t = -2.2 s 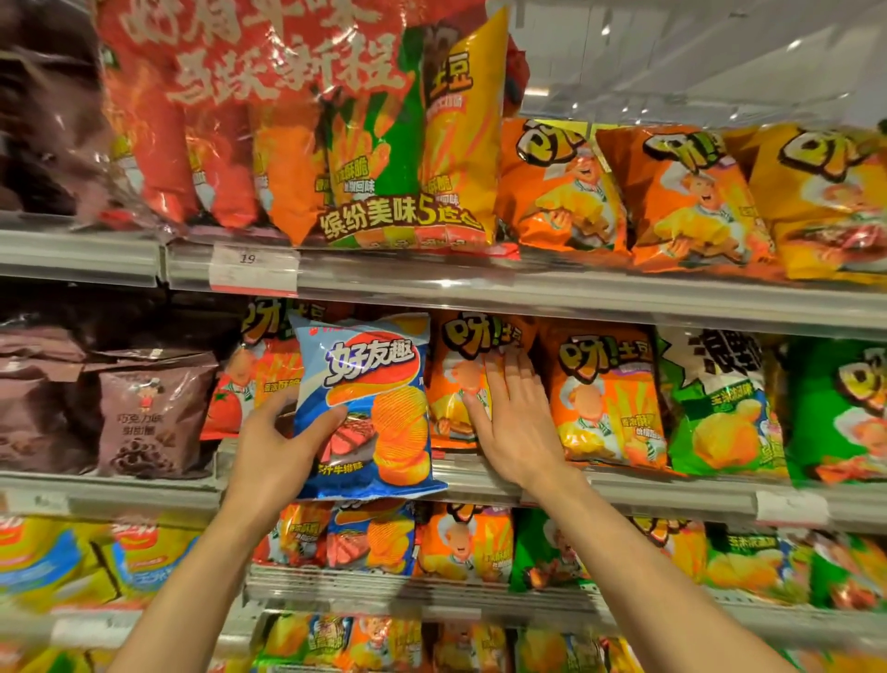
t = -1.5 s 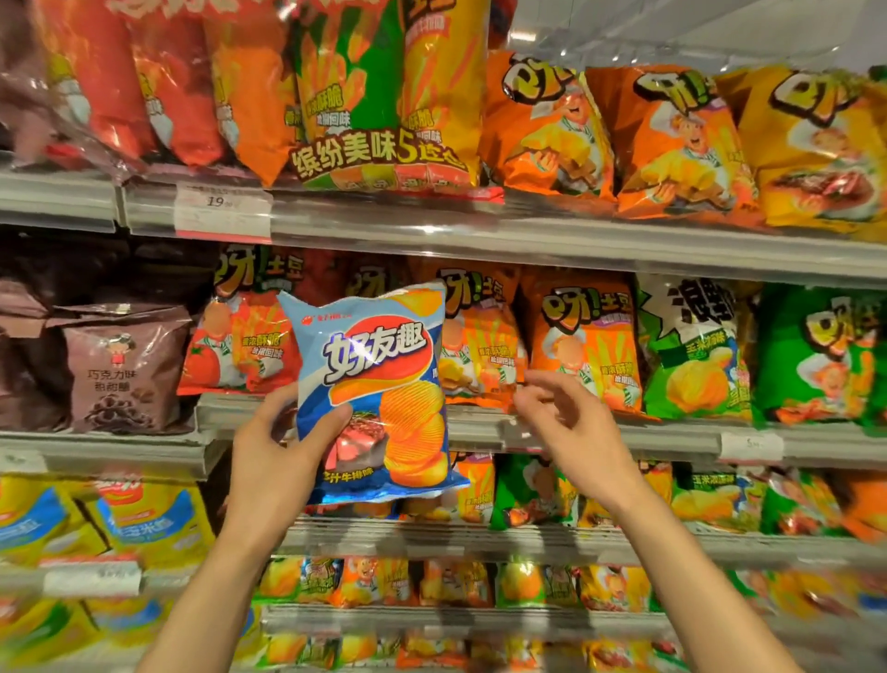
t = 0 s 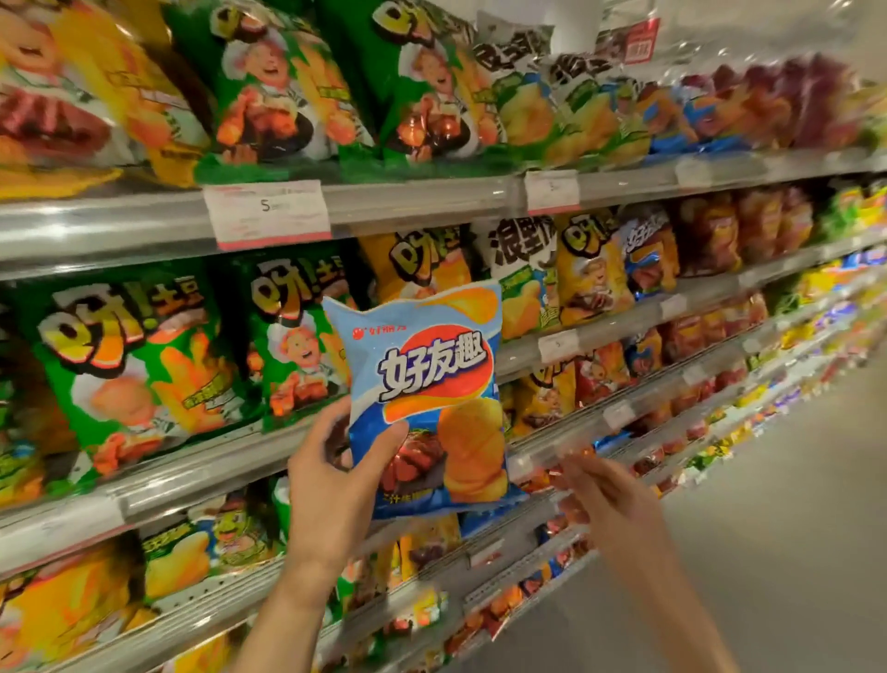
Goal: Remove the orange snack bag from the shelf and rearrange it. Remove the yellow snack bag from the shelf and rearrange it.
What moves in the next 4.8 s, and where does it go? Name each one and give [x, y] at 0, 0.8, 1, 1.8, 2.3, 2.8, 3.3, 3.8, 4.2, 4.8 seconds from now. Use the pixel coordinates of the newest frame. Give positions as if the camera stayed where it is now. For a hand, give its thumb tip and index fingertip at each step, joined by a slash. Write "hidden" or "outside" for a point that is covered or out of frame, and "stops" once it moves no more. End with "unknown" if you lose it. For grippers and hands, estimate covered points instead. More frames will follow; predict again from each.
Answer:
blue chip bag: [427, 400] [621, 294] [669, 276] [683, 244] stops
yellow potato stick bag: [592, 264] [592, 264] [592, 264] [592, 264] [592, 264] [592, 264] [592, 264] [592, 264] [602, 262] [628, 292]
left hand: [402, 432]/[378, 396] [621, 312]/[586, 301] [673, 291]/[638, 281] [667, 269]/[646, 244] [658, 271]/[638, 245] [655, 274]/[636, 247] [656, 264]/[656, 250] [557, 290]/[547, 273] [551, 293]/[540, 271] [575, 320]/[565, 305]
right hand: [572, 468]/[563, 462] [703, 311]/[682, 313] [716, 288]/[701, 292] [711, 233]/[701, 235] [695, 250]/[694, 227] [682, 261]/[691, 233] [708, 251]/[701, 244] [634, 262]/[611, 262] [620, 249]/[601, 252] [660, 301]/[625, 293]

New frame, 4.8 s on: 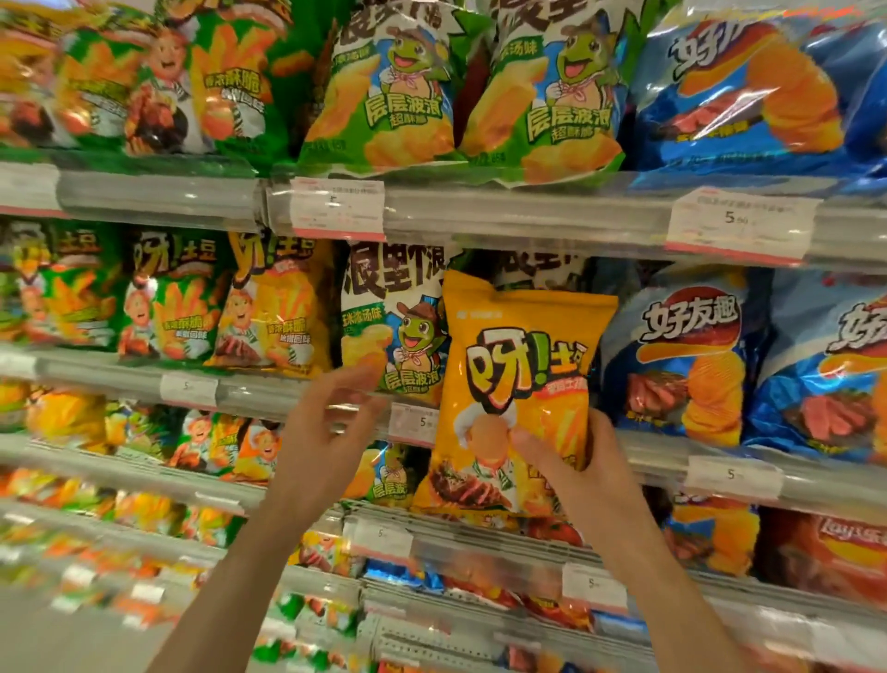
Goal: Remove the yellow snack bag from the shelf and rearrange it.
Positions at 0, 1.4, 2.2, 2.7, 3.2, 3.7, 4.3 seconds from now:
yellow potato stick bag: [516, 398] [53, 342] outside outside outside outside outside
left hand: [379, 397]/[380, 371] outside outside outside outside outside outside
right hand: [522, 436]/[553, 401] outside/[91, 337] outside outside/[25, 313] outside outside outside

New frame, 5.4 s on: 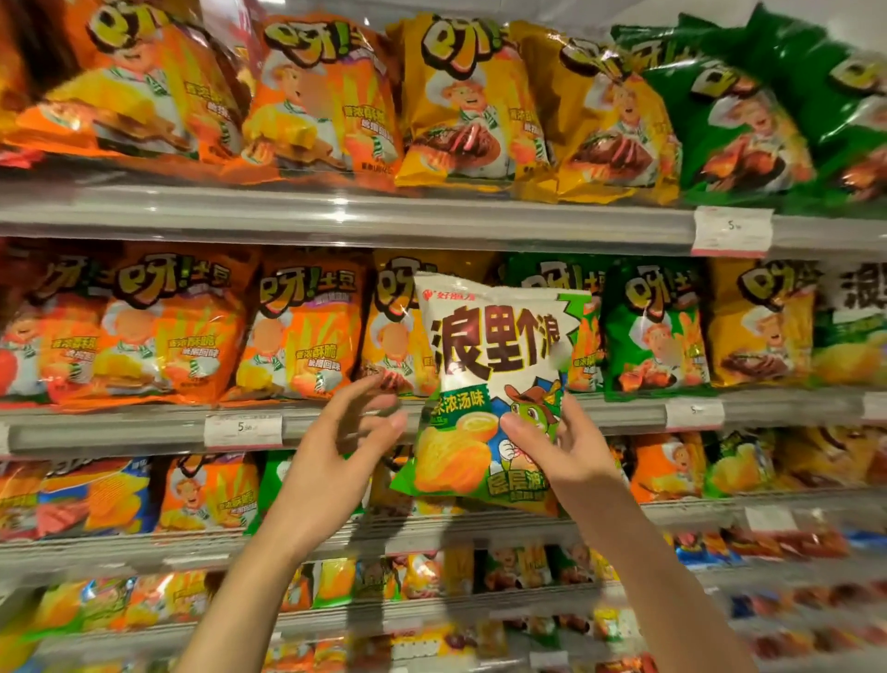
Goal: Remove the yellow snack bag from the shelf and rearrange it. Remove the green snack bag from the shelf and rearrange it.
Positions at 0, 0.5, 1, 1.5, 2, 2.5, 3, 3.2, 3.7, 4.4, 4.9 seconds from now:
green and white corn chip bag: [492, 391] [690, 420] [875, 409] outside outside outside outside stops
left hand: [398, 422]/[389, 375] [530, 447]/[510, 415] [750, 418]/[723, 392] [825, 379]/[805, 354] outside/[884, 331] outside/[880, 299] outside/[879, 298] outside/[878, 297] outside/[859, 328] [666, 398]/[647, 385] [761, 351]/[731, 326]
right hand: [496, 428]/[525, 389] [719, 455]/[705, 423] outside/[885, 411] outside outside outside outside outside outside [799, 421]/[795, 415] [803, 336]/[787, 324]

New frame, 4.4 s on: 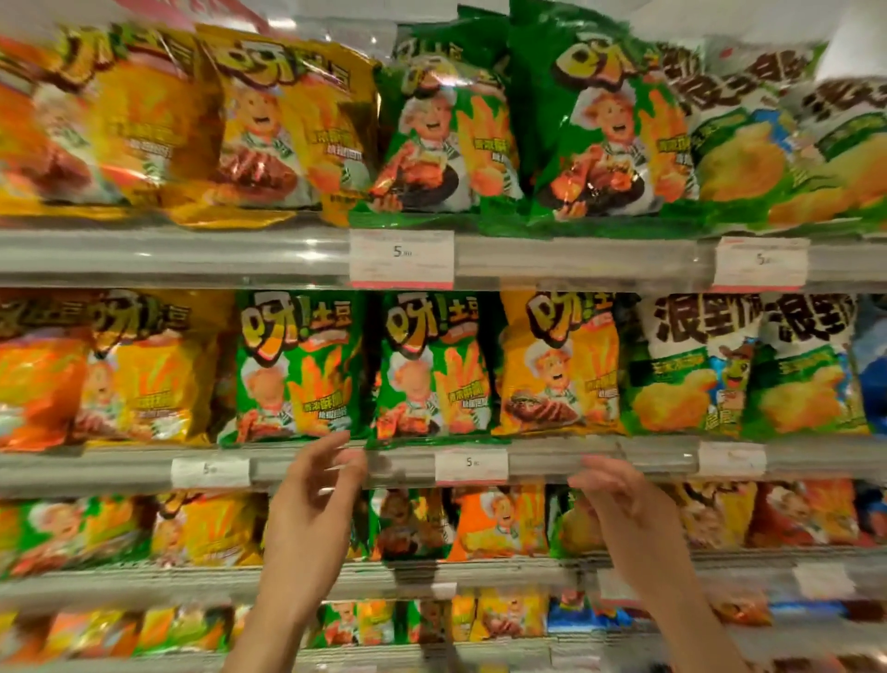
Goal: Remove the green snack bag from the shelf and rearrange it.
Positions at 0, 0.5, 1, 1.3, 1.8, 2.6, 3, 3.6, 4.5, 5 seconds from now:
yellow potato stick bag: [559, 361] [559, 358] [563, 357] [551, 385] [511, 416] [175, 416] [141, 415] [177, 409] [300, 360] [302, 363]
green potato stick bag: [295, 365] [295, 365] [295, 365] [295, 365] [295, 365] [295, 365] [293, 360] [347, 392] [423, 388] [413, 392]
left hand: [358, 455]/[352, 437] [520, 394]/[504, 361] [524, 363]/[514, 343] [526, 378]/[497, 354] [495, 435]/[483, 390] [126, 455]/[98, 386] [90, 445]/[63, 389] [103, 423]/[104, 372] [261, 335]/[226, 321] [269, 362]/[224, 332]
right hand: [581, 478]/[574, 470] [597, 373]/[602, 357] [606, 353]/[610, 341] [597, 396]/[592, 380] [539, 467]/[531, 456] [304, 388]/[357, 364] [269, 368]/[356, 343] [336, 401]/[424, 350] [437, 403]/[495, 366] [426, 415]/[476, 366]

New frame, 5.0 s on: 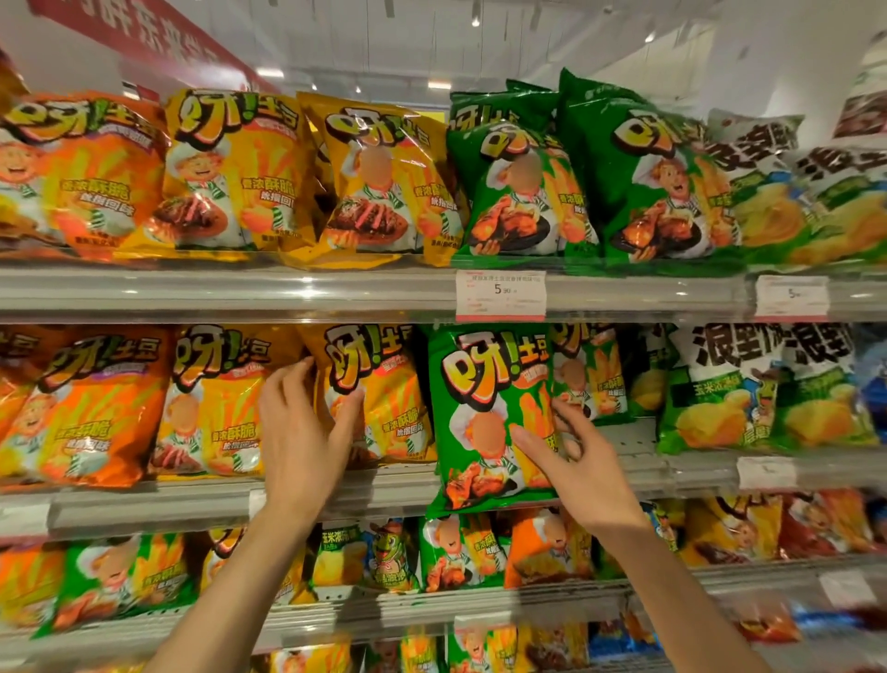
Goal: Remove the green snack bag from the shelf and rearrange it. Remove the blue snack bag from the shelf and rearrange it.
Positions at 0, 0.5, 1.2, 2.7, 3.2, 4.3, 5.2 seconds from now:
green potato stick bag: [495, 416] [603, 405] [589, 386] [585, 383] [576, 378] stops
left hand: [354, 392]/[306, 365] [509, 406]/[482, 370] [532, 414]/[495, 362] [536, 417]/[495, 364] [438, 467]/[425, 435] outside outside
right hand: [521, 436]/[544, 391] [642, 418]/[652, 387] [633, 396]/[629, 376] [599, 419]/[629, 363] [600, 478]/[603, 465] [124, 608]/[112, 617] outside

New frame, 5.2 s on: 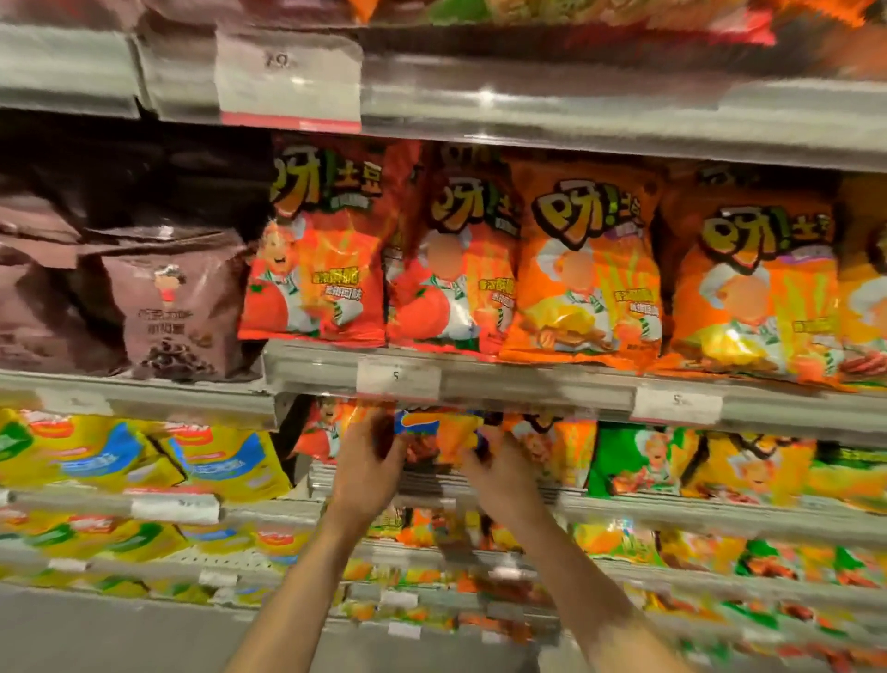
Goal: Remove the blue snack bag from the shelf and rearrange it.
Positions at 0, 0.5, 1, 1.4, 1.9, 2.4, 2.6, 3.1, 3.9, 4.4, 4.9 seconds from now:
blue chip bag: [437, 436] [418, 431] [413, 433] [416, 454] [426, 504] [636, 567] [885, 628] outside outside outside outside
left hand: [405, 432]/[404, 418] [400, 414]/[392, 402] [391, 415]/[378, 399] [392, 431]/[379, 414] [413, 506]/[399, 476] [582, 539]/[553, 501] [748, 568]/[695, 525] outside outside outside outside
right hand: [461, 446]/[472, 433] [460, 428]/[463, 426] [456, 438]/[464, 420] [447, 441]/[456, 436] [443, 512]/[456, 483] [620, 570]/[618, 527] [786, 602]/[759, 547] outside outside outside outside

